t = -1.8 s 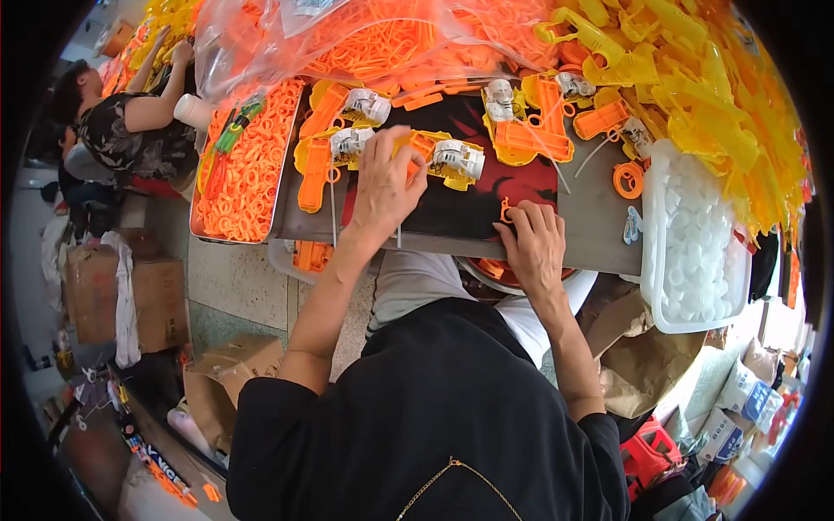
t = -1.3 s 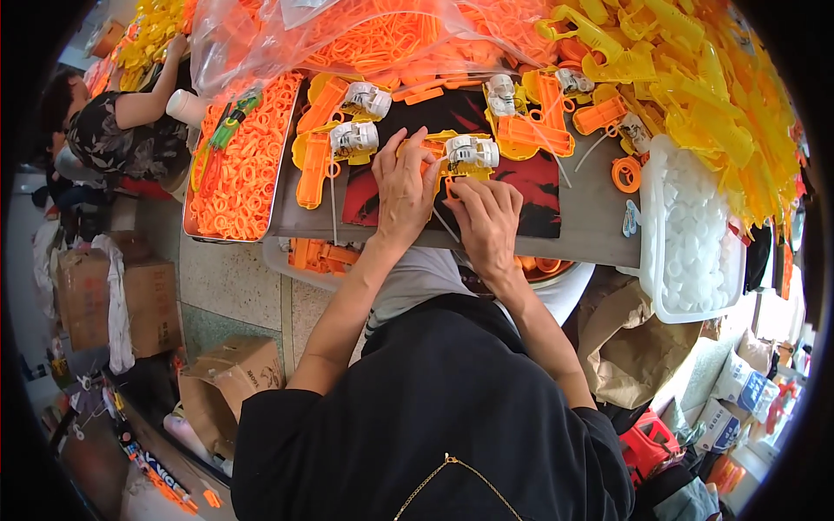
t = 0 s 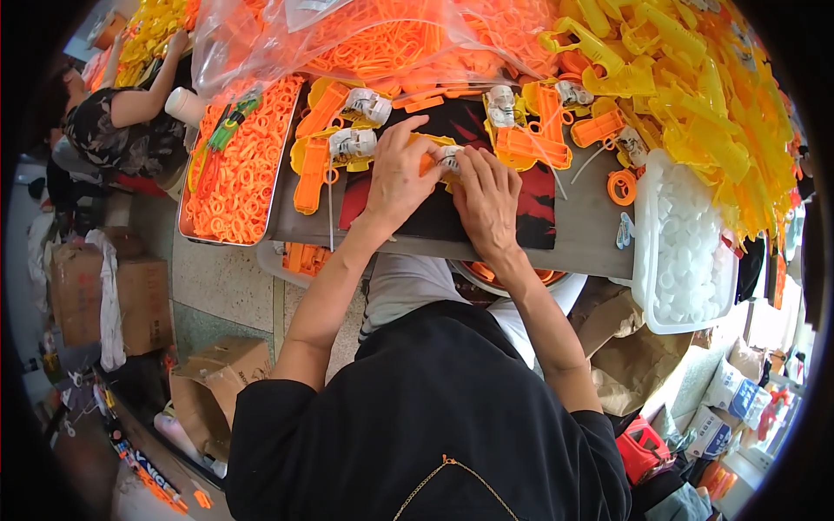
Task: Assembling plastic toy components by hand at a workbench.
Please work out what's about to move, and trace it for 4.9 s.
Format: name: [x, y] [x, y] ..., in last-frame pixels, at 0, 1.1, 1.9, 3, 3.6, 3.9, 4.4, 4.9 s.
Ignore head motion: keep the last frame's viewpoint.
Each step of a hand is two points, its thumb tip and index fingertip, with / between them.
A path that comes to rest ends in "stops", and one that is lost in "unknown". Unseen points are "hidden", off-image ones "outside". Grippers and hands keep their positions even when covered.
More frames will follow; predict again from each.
partly assembled yellow and orange toy gun: [437, 159] [433, 163] [421, 174] [494, 97] [493, 92] [494, 95] [496, 92] [501, 117]
partly assembled yellow and orange toy gun: [512, 135] [505, 130] [496, 146] hidden hidden hidden hidden hidden
bunch of yellow plastic shells: [665, 72] [665, 72] [665, 72] [665, 72] [665, 72] [670, 75] [624, 63] [650, 88]
left hand: [441, 167]/[433, 156] [428, 198]/[446, 165] [400, 225]/[425, 189] [495, 162]/[496, 118] [491, 165]/[494, 120] [495, 166]/[497, 121] [509, 156]/[511, 118] [581, 42]/[579, 59]
right hand: [459, 185]/[460, 153] [492, 157]/[508, 126] [514, 186]/[511, 142] [761, 230]/[765, 224] [717, 97]/[732, 102] [685, 75]/[710, 60] [611, 91]/[604, 72] [722, 150]/[733, 130]

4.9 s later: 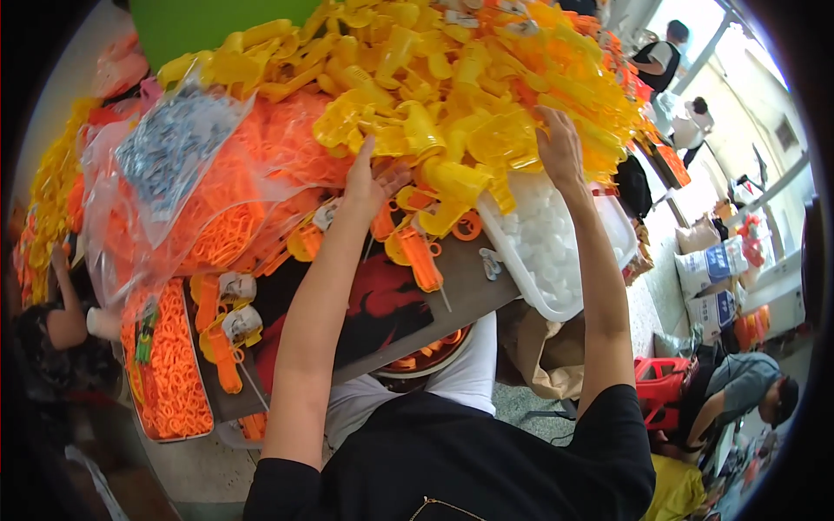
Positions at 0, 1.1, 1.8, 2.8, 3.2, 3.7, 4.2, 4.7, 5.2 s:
bunch of yellow plastic shells: [450, 130] [451, 146] [408, 198] stops
yellow toy gun half shell: hidden hidden [298, 331] [306, 311] stops
white motor mechanism with tube: hidden hidden hidden hidden [270, 400] [260, 404] [268, 415] [270, 437] [254, 436]
left hand: [372, 135]/[382, 147] [429, 199]/[390, 158] [312, 376]/[297, 358] [282, 369]/[269, 361] [250, 394]/[252, 389] [251, 396]/[251, 392] [259, 407]/[255, 399] [265, 427]/[258, 417] [248, 424]/[242, 415]
right hand: [538, 133]/[538, 107] [543, 92]/[547, 88] [346, 269]/[338, 254] [397, 297]/[390, 292] [358, 361]/[349, 361] [334, 424]/[326, 425] [292, 404]/[274, 384] [294, 405]/[287, 399] [283, 400]/[279, 386]

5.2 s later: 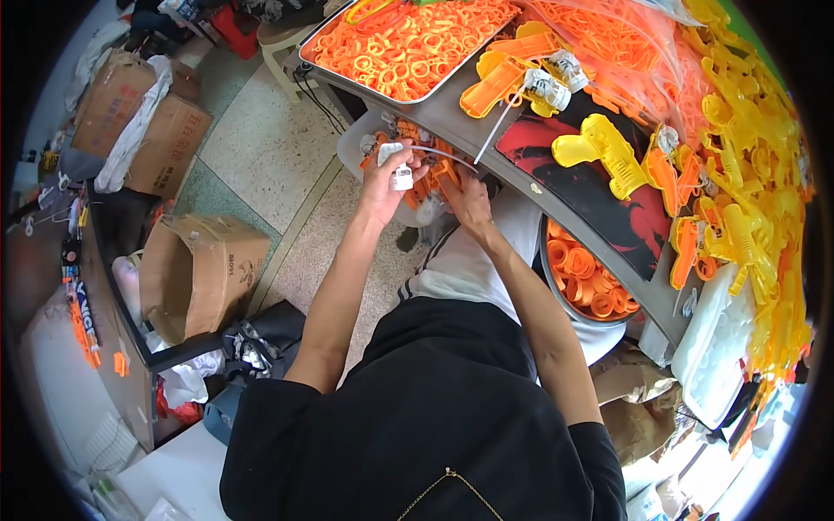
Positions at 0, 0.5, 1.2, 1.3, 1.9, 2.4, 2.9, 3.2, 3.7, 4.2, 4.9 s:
white motor mechanism with tube: [395, 165] [399, 147] [454, 194] [468, 202] [567, 253] [656, 270] [698, 280] [705, 309] [644, 236] [632, 227] [629, 227]
orange rectangular battery holder: [446, 173] [456, 194] [489, 224] [499, 232] hidden hidden [669, 253] [679, 290] [687, 244] [657, 232] [657, 232]
left hand: [408, 151]/[409, 140] [412, 138]/[408, 132] [470, 208]/[474, 176] [480, 216]/[491, 175] [530, 287]/[567, 244] [609, 251]/[626, 219] [162, 165]/[150, 166] [460, 82]/[472, 64] [584, 148]/[597, 121] [586, 145]/[596, 129] [593, 163]/[602, 147]
right hand: [444, 177]/[451, 167] [443, 172]/[443, 168] [486, 186]/[468, 180] [504, 187]/[486, 180] [590, 248]/[579, 152] [611, 256]/[605, 245] [744, 279]/[735, 277] [746, 292]/[741, 279] [632, 189]/[629, 190] [615, 182]/[615, 184] [610, 188]/[613, 194]

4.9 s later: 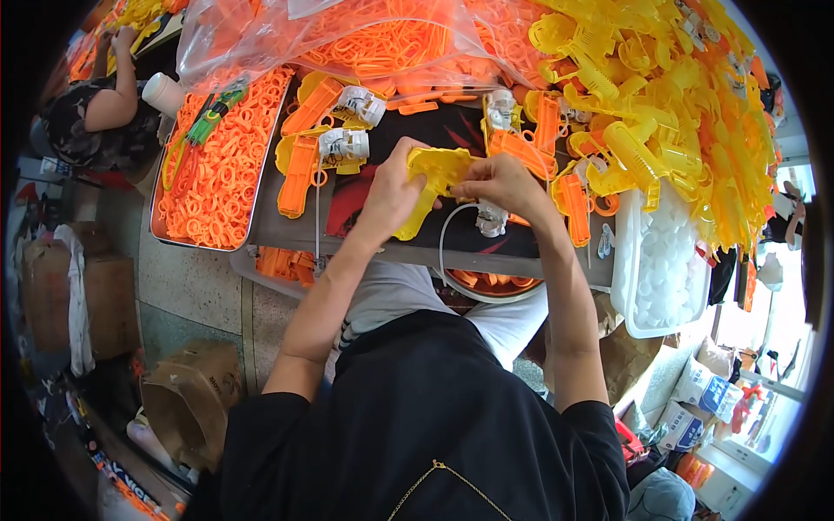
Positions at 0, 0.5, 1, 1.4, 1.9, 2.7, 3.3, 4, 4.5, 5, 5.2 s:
yellow toy gun half shell: [434, 173] [437, 164] [433, 162] [416, 162] [432, 173] [432, 160] [417, 154] [413, 155] [429, 166] stops
white motor mechanism with tube: [491, 218] [481, 210] [480, 186] [485, 185] [478, 184] [467, 182] hidden hidden [469, 192] [470, 180] [476, 172]
orange rectangular battery holder: [520, 218] [520, 218] [529, 210] [541, 198] [487, 172] [415, 179] [418, 180] [418, 180] [403, 176] [405, 174] [410, 175]
left hand: [425, 180]/[428, 157] [438, 178]/[435, 173] [468, 204]/[460, 160] [486, 204]/[483, 168] [448, 220]/[444, 178] [414, 193]/[412, 158] [418, 194]/[413, 177] [419, 194]/[414, 178] [407, 189]/[403, 172] stops
right hand: [456, 191]/[465, 190] [473, 167]/[487, 163] [539, 225]/[552, 204] [549, 199]/[555, 187] [492, 216]/[477, 195] [465, 187]/[465, 168] [445, 159]/[447, 152] [441, 161]/[433, 146] [465, 212]/[483, 174] [466, 201]/[480, 176] [467, 191]/[482, 167]

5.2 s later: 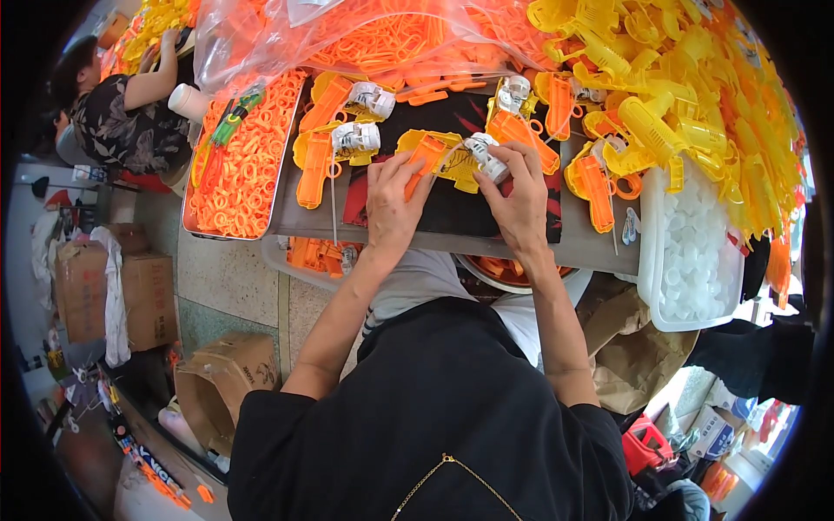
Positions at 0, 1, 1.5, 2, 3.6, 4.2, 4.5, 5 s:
yellow toy gun half shell: [439, 155] [464, 157] [454, 160] [452, 159] [454, 156] [453, 152] [451, 150] [437, 153]
white motor mechanism with tube: [486, 156] [452, 165] [433, 140] [430, 138] [452, 133] [462, 137] [461, 131] [454, 141]
orange rectangular battery holder: [421, 163] [411, 182] [406, 192] [402, 199] [405, 181] [404, 181] [397, 189] [383, 193]
left hand: [424, 179]/[419, 160] [438, 165]/[454, 136] [441, 159]/[446, 125] [442, 153]/[438, 120] [437, 149]/[453, 113] [441, 149]/[467, 120] [440, 150]/[451, 117] [430, 154]/[443, 130]
right hand: [478, 177]/[491, 151] [449, 196]/[453, 172] [466, 190]/[472, 136] [461, 191]/[455, 160] [443, 179]/[476, 117] [443, 172]/[479, 109] [433, 170]/[476, 112] [420, 173]/[461, 126]

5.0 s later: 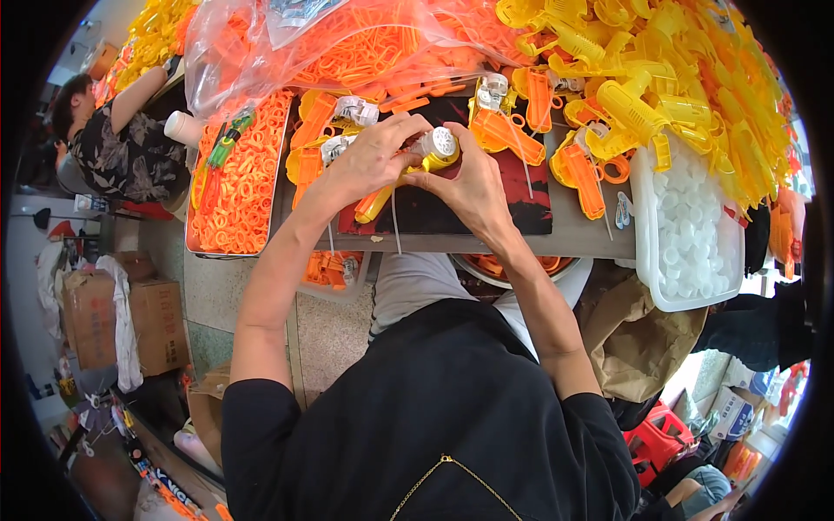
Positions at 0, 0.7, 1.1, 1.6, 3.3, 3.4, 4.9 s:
yellow toy gun half shell: [425, 156] [428, 173] [419, 169] [414, 169] [413, 166] [417, 165] [425, 155]
white motor mechanism with tube: [439, 143] [445, 167] [446, 166] [438, 166] [437, 164] [442, 162] [448, 155]
orange rectangular battery holder: [375, 199] [407, 181] [397, 176] [396, 177] [397, 179] [402, 178] [410, 167]
left hand: [418, 158]/[428, 133] [428, 174]/[423, 167] [429, 206]/[443, 193] [417, 200]/[428, 181] [412, 194]/[409, 157] [415, 190]/[404, 154] [418, 168]/[409, 161]
right hand: [409, 177]/[445, 128] [453, 204]/[452, 163] [458, 198]/[456, 158] [451, 180]/[455, 161] [610, 180]/[612, 183] [613, 184]/[614, 189] [437, 205]/[430, 182]

